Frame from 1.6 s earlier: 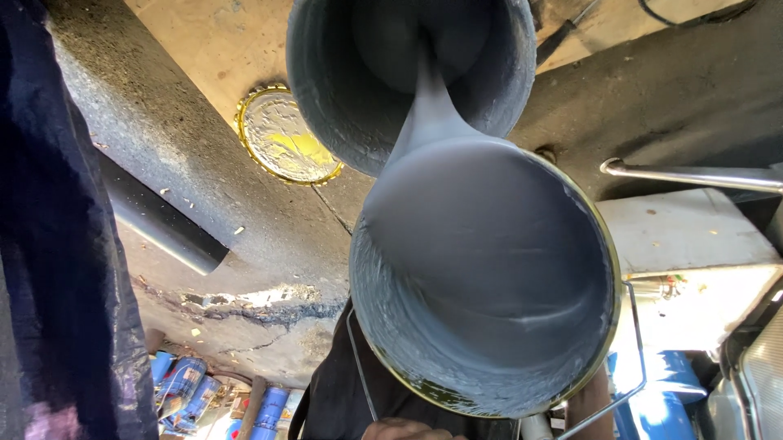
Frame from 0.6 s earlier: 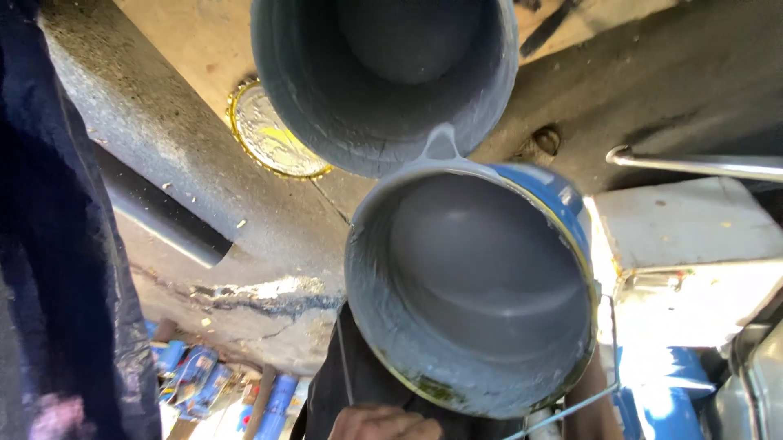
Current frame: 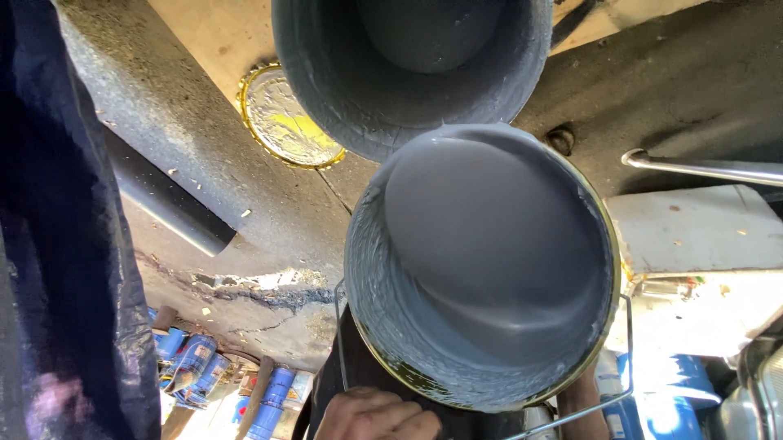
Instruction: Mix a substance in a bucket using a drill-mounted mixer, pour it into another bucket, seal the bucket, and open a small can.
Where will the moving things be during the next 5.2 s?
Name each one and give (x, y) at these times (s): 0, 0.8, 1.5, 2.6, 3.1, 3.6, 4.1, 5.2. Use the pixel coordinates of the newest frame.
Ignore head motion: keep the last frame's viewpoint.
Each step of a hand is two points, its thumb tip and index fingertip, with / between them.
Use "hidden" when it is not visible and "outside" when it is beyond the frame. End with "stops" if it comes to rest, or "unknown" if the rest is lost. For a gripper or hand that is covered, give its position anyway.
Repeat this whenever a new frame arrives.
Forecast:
blue metal paint bucket with wire handle: (482, 268) (473, 270) (485, 246) (460, 226) (402, 245) (392, 201) (399, 189) (399, 189)
blue metal bucket lid with tabs and yellow underside: (289, 117) (289, 117) (289, 117) (289, 117) (289, 117) (289, 117) (289, 117) (248, 273)
left hand: (431, 435)/(413, 432) (416, 434)/(405, 425) (475, 404)/(438, 409) (481, 376)/(466, 367) (430, 325)/(426, 326) (434, 265)/(432, 267) (369, 276)/(373, 268) (277, 278)/(280, 277)
right hand: (572, 309)/(560, 300) (569, 319)/(560, 307) (571, 242)/(558, 231) (656, 232)/(646, 222) (661, 325)/(653, 320) (751, 244)/(749, 241) (522, 245)/(519, 238) (610, 247)/(605, 236)

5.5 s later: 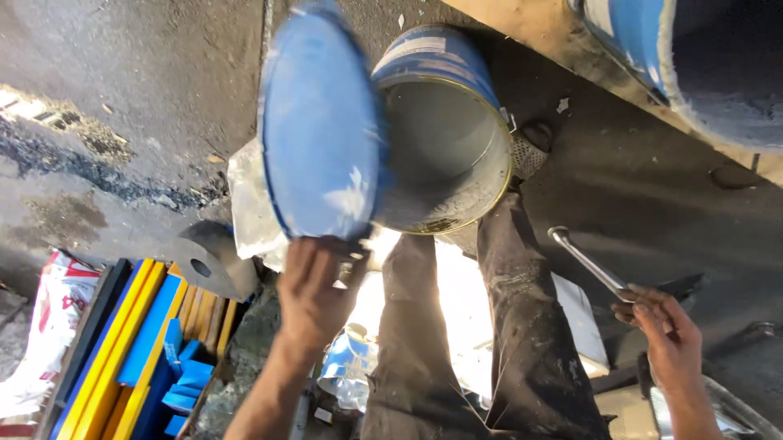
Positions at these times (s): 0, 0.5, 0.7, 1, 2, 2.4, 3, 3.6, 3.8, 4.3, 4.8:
blue metal bucket lid with tabs and yellow underside: (321, 127) (413, 155) (412, 149) (407, 137) (420, 130) (441, 107) (443, 127) (456, 137) (446, 137) (450, 131) (446, 122)
left hand: (362, 254)/(348, 242) (467, 251)/(469, 244) (465, 243)/(469, 233) (437, 216)/(410, 184) (387, 172)/(366, 139) (395, 166)/(371, 133) (399, 173)/(378, 139) (399, 178)/(380, 142) (400, 177)/(380, 141) (390, 175)/(367, 141) (389, 176)/(362, 141)
right hand: (638, 307)/(631, 292) (629, 298)/(623, 281) (564, 283)/(559, 265) (439, 194)/(436, 161) (364, 149)/(327, 126) unknown

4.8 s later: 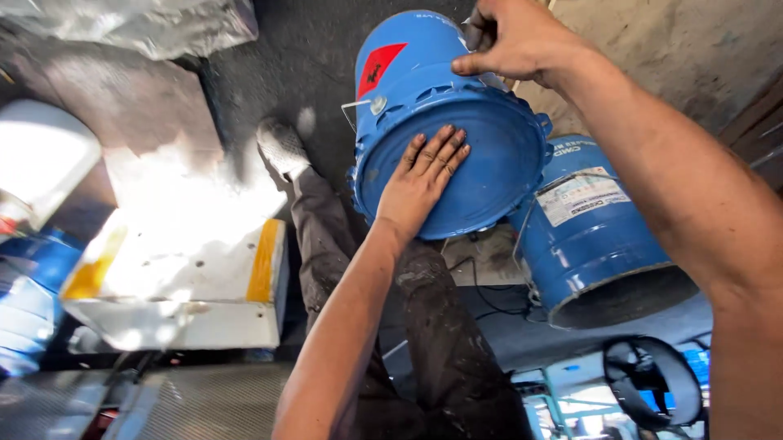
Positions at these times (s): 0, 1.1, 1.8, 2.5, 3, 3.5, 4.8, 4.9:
blue metal bucket lid with tabs and yellow underside: (450, 159) (444, 161) (451, 169) (479, 173) (485, 180) (488, 183) (482, 182) (482, 186)
left hand: (439, 178)/(468, 142) (445, 175)/(469, 139) (447, 177)/(476, 144) (436, 181)/(473, 153) (426, 200)/(472, 157) (429, 201)/(472, 154) stops
right hand: (453, 84)/(477, 57) (390, 121)/(409, 78) (403, 119)/(426, 76) (543, 146)/(572, 128) (546, 140)/(559, 131) (550, 149)/(562, 131) (533, 163)/(540, 168) (536, 168)/(548, 170)

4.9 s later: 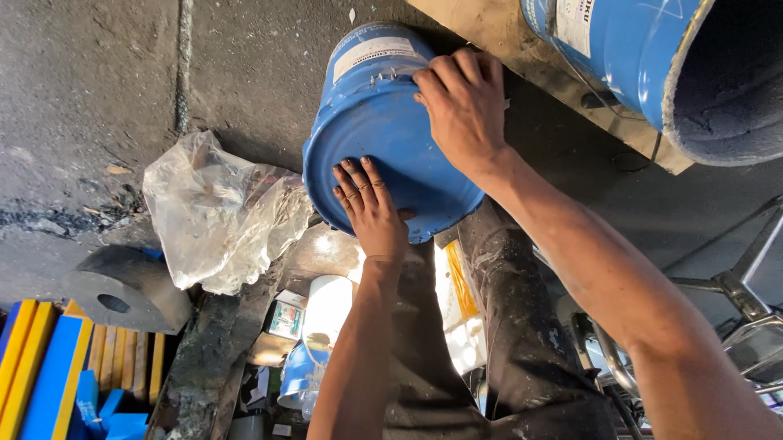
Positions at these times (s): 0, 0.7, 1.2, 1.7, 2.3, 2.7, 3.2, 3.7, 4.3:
blue metal bucket lid with tabs and yellow underside: (396, 164) (396, 153) (394, 159) (406, 153) (414, 157) (414, 160) (413, 161) (431, 159) (426, 160)
left hand: (410, 202)/(363, 156) (414, 203)/(362, 156) (412, 205)/(362, 158) (414, 203)/(363, 156) (425, 201)/(371, 153) (427, 202)/(372, 156) (434, 206)/(383, 152) (480, 181)/(474, 135) (476, 183)/(470, 140)
right hand: (415, 92)/(423, 80) (442, 111)/(460, 83) (447, 99)/(458, 81) (454, 96)/(458, 89) (491, 112)/(496, 110) (487, 108)/(499, 108) (483, 131)/(494, 111) (497, 140)/(512, 151) (472, 147)/(486, 155)

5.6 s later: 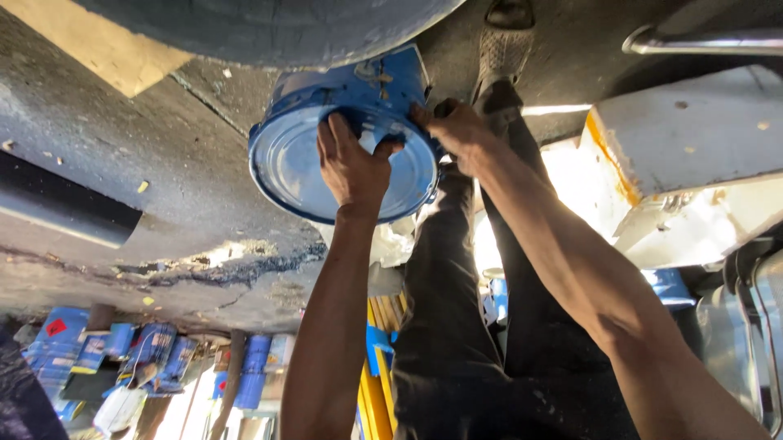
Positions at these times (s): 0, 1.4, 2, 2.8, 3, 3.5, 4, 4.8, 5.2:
blue metal bucket lid with tabs and yellow underside: (345, 163) (355, 166) (361, 161) (363, 151) (364, 151) (356, 144) (361, 147) (351, 148) (345, 147)
left hand: (406, 140)/(342, 118) (400, 141)/(346, 108) (402, 137)/(337, 94) (387, 124)/(340, 78) (387, 120)/(338, 72) (383, 122)/(341, 76) (385, 119)/(354, 84) (390, 117)/(381, 114) (368, 106)/(353, 106)
right hand: (418, 119)/(434, 126) (430, 135)/(440, 125) (438, 151)/(450, 156) (433, 184)/(440, 180) (438, 182)/(448, 179) (421, 167)/(423, 168) (416, 198)/(415, 197) (407, 201)/(403, 202) (395, 211)/(384, 208)

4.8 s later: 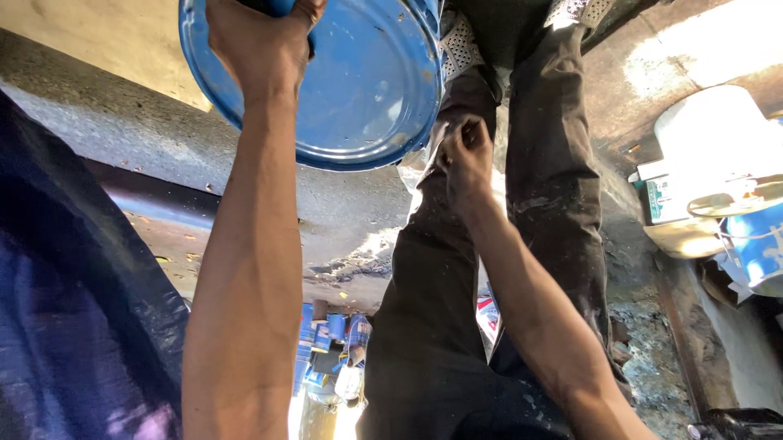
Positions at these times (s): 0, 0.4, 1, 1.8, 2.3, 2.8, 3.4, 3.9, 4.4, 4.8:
blue metal bucket lid with tabs and yellow underside: (312, 67) (313, 72) (312, 67) (315, 69) (315, 73) (340, 83) (368, 94) (366, 76) (330, 64) (317, 72)
left hand: outside (305, 0)/(284, 9) outside (315, 0)/outside (305, 5)/(280, 10) unknown
right hand: (449, 124)/(451, 129) (431, 141)/(425, 144) (431, 135)/(432, 143) (429, 146)/(422, 145) (419, 134)/(413, 139) (422, 163)/(440, 155) (404, 163)/(404, 150) (411, 150)/(412, 153) (414, 141)/(409, 142) outside

